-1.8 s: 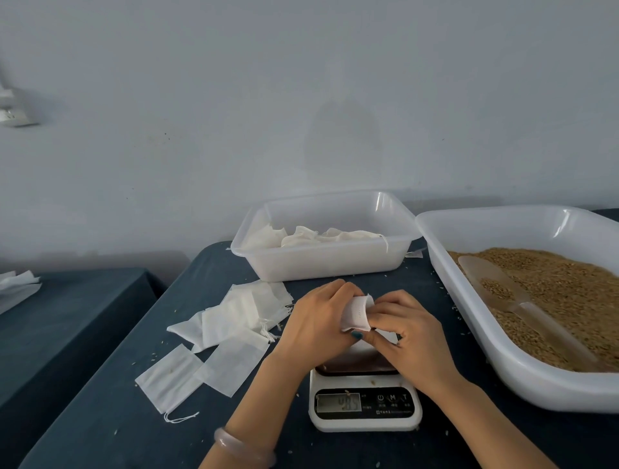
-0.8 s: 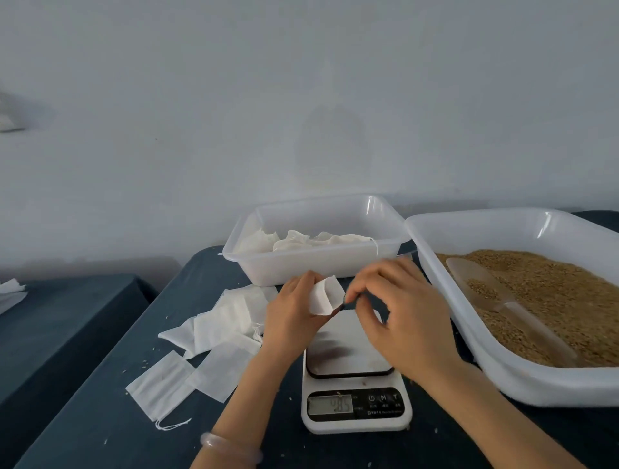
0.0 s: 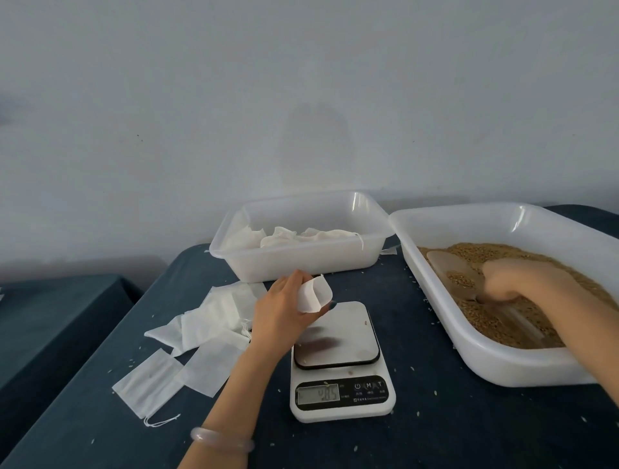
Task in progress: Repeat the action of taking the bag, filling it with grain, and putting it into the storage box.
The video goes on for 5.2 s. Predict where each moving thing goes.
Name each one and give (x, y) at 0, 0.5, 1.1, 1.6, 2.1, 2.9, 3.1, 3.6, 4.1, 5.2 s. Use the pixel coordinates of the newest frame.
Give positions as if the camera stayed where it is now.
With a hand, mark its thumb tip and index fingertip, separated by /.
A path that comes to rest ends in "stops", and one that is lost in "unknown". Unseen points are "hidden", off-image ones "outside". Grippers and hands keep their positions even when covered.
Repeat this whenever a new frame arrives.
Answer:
white drawstring bag: (313, 295) (315, 297) (310, 289) (312, 290) (316, 294) (317, 298) (316, 297) (314, 291) (310, 302) (314, 319)
clear plastic scoop: (478, 290) (478, 266) (459, 258) (403, 252) (387, 273) (363, 254) (361, 251) (375, 251) (436, 243) (472, 290)
left hand: (332, 302)/(309, 286) (334, 305)/(312, 288) (326, 292)/(313, 283) (329, 293)/(319, 290) (333, 298)/(318, 282) (344, 302)/(333, 289) (341, 298)/(332, 289) (333, 294)/(331, 288) (314, 270)/(335, 274) (286, 276)/(289, 290)
right hand: (488, 289)/(490, 285) (504, 292)/(497, 288) (457, 257)/(475, 281) (415, 254)/(408, 251) (401, 276)/(391, 264) (366, 249)/(361, 234) (364, 241)/(363, 229) (384, 246)/(385, 238) (440, 244)/(438, 247) (360, 282)/(363, 284)

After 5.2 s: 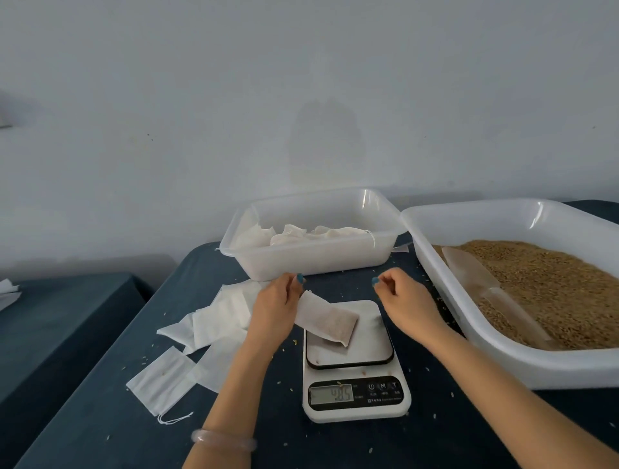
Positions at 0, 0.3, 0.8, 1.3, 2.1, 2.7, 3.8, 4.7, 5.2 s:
white drawstring bag: (326, 318) (324, 318) (324, 318) (324, 318) (325, 316) (345, 307) stops
clear plastic scoop: (490, 290) (490, 290) (490, 290) (490, 290) (490, 290) (490, 289) (477, 243) (400, 248) (390, 237)
left hand: (297, 274)/(300, 289) (280, 265)/(292, 274) (279, 269)/(289, 278) (295, 273)/(293, 294) (304, 292)/(304, 298) (339, 296)/(355, 280) (329, 291)/(334, 288) (325, 291)/(331, 288) (331, 290)/(334, 286)
right hand: (373, 280)/(375, 283) (391, 293)/(391, 297) (390, 300)/(388, 299) (390, 301)/(388, 298) (387, 300)/(385, 296) (485, 285)/(512, 287) (484, 247)/(490, 256) (417, 240)/(405, 230) (403, 228)/(393, 213)

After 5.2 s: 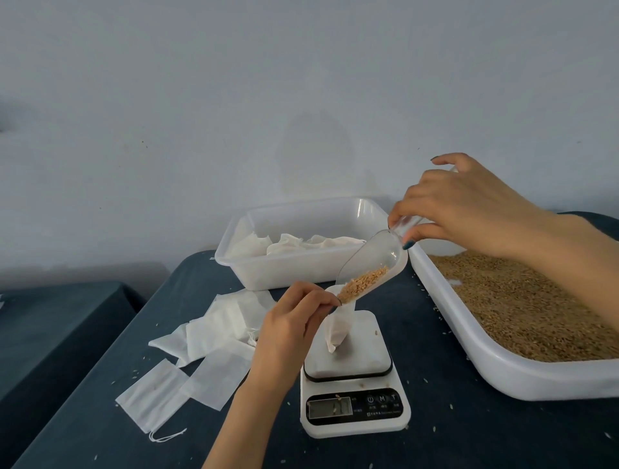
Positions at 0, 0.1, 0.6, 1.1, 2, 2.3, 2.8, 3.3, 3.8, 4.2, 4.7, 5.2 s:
white drawstring bag: (339, 320) (339, 320) (337, 317) (329, 315) (329, 315) (317, 279) (321, 218) (324, 231) (330, 236) stops
white drawstring bag: (219, 376) (219, 376) (219, 376) (219, 376) (219, 376) (219, 376) (219, 376) (219, 376) (219, 376) (223, 373) (272, 308) (348, 270)
clear plastic scoop: (389, 249) (388, 247) (410, 266) (489, 278) (492, 300) stops
left hand: (329, 301)/(333, 297) (329, 301)/(332, 297) (324, 302)/(329, 299) (335, 304)/(320, 280) (319, 301)/(312, 292) (297, 272)/(310, 271) (295, 219)/(319, 206) (307, 241)/(323, 237) (300, 245)/(314, 245) (226, 364)/(237, 347) (259, 294)/(262, 291) (329, 283)/(321, 277)
right hand: (402, 240)/(391, 225) (401, 239)/(390, 224) (425, 260)/(421, 255) (484, 278)/(513, 295) (361, 315)/(356, 295) (391, 308)/(388, 295) (388, 315)/(382, 303) (386, 317)/(381, 304) (386, 318)/(380, 306) (385, 318)/(379, 306) (385, 319)/(379, 307) (371, 302)/(370, 299)

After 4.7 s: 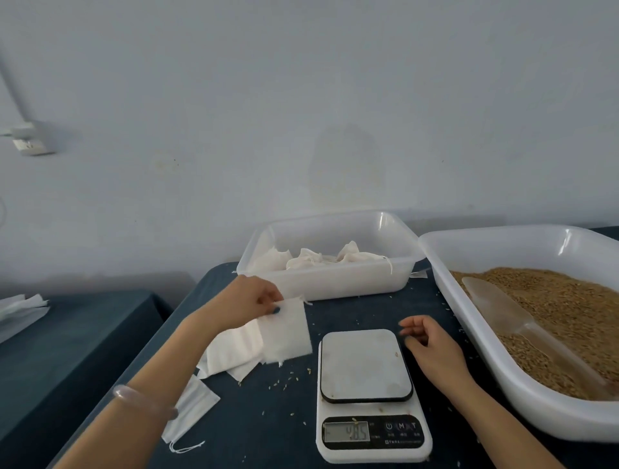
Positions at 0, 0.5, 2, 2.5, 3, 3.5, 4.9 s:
white drawstring bag: (284, 331) (356, 298) (378, 316) (361, 310) (370, 319) (361, 314) (353, 334)
left hand: (278, 308)/(281, 306) (347, 299)/(339, 294) (364, 323)/(361, 321) (367, 331)/(363, 317) (358, 331)/(359, 318) (370, 327)/(364, 317) (364, 344)/(354, 315)
right hand: (406, 339)/(400, 326) (391, 321)/(390, 318) (377, 330)/(386, 316) (382, 334)/(378, 320) (386, 340)/(393, 338) (392, 335)/(377, 328) (377, 345)/(369, 334)

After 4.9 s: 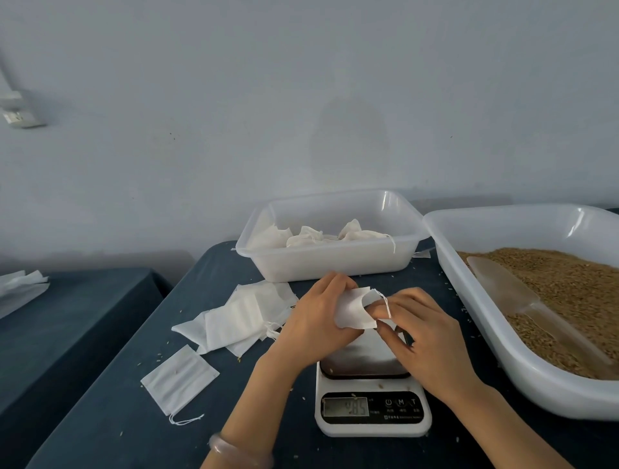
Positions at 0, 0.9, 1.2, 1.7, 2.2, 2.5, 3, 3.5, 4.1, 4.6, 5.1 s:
white drawstring bag: (356, 308) (347, 303) (345, 304) (346, 305) (341, 297) (334, 290) (330, 289) (339, 298) (342, 302) (341, 300) (335, 295)
clear plastic scoop: (530, 304) (525, 304) (513, 276) (489, 274) (499, 260) (477, 240) (420, 268) (410, 269) (399, 258) (398, 252) (416, 259)
left hand: (365, 322)/(355, 293) (351, 318)/(339, 293) (350, 320)/(337, 296) (352, 322)/(339, 297) (351, 310)/(339, 294) (345, 301)/(340, 283) (341, 301)/(330, 282) (357, 311)/(345, 287) (366, 314)/(352, 285) (363, 308)/(353, 279) (353, 300)/(350, 281)
right hand: (379, 322)/(371, 312) (532, 312)/(541, 290) (512, 291)/(522, 281) (481, 282)/(473, 254) (479, 254)/(502, 272) (477, 244)/(479, 238) (434, 277)/(404, 250) (421, 274)/(390, 250) (408, 256)/(381, 237) (413, 253)/(390, 230) (427, 260)/(411, 244)

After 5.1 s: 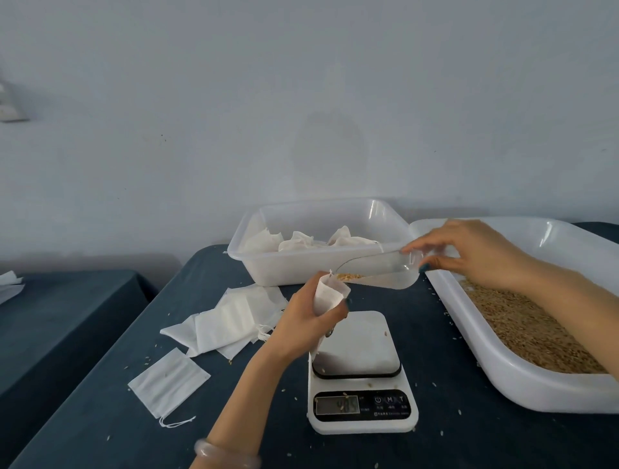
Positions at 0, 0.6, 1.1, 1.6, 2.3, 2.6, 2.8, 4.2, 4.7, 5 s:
white drawstring bag: (329, 298) (322, 300) (352, 322) (344, 329) (344, 329) (346, 329) (346, 321) (324, 240) stops
clear plastic scoop: (406, 264) (470, 257) (495, 304) stops
left hand: (346, 303)/(343, 285) (326, 272)/(342, 273) (335, 297)/(355, 296) (290, 271)/(311, 282) (303, 272)/(311, 301) (334, 306)/(320, 326) (336, 302)/(331, 306) (269, 261)/(274, 259) (246, 315)/(239, 305) (236, 307)/(234, 300)
right hand: (415, 265)/(401, 250) (474, 259)/(480, 268) (493, 307)/(508, 309) (367, 294)/(374, 297) (406, 304)/(409, 321) stops

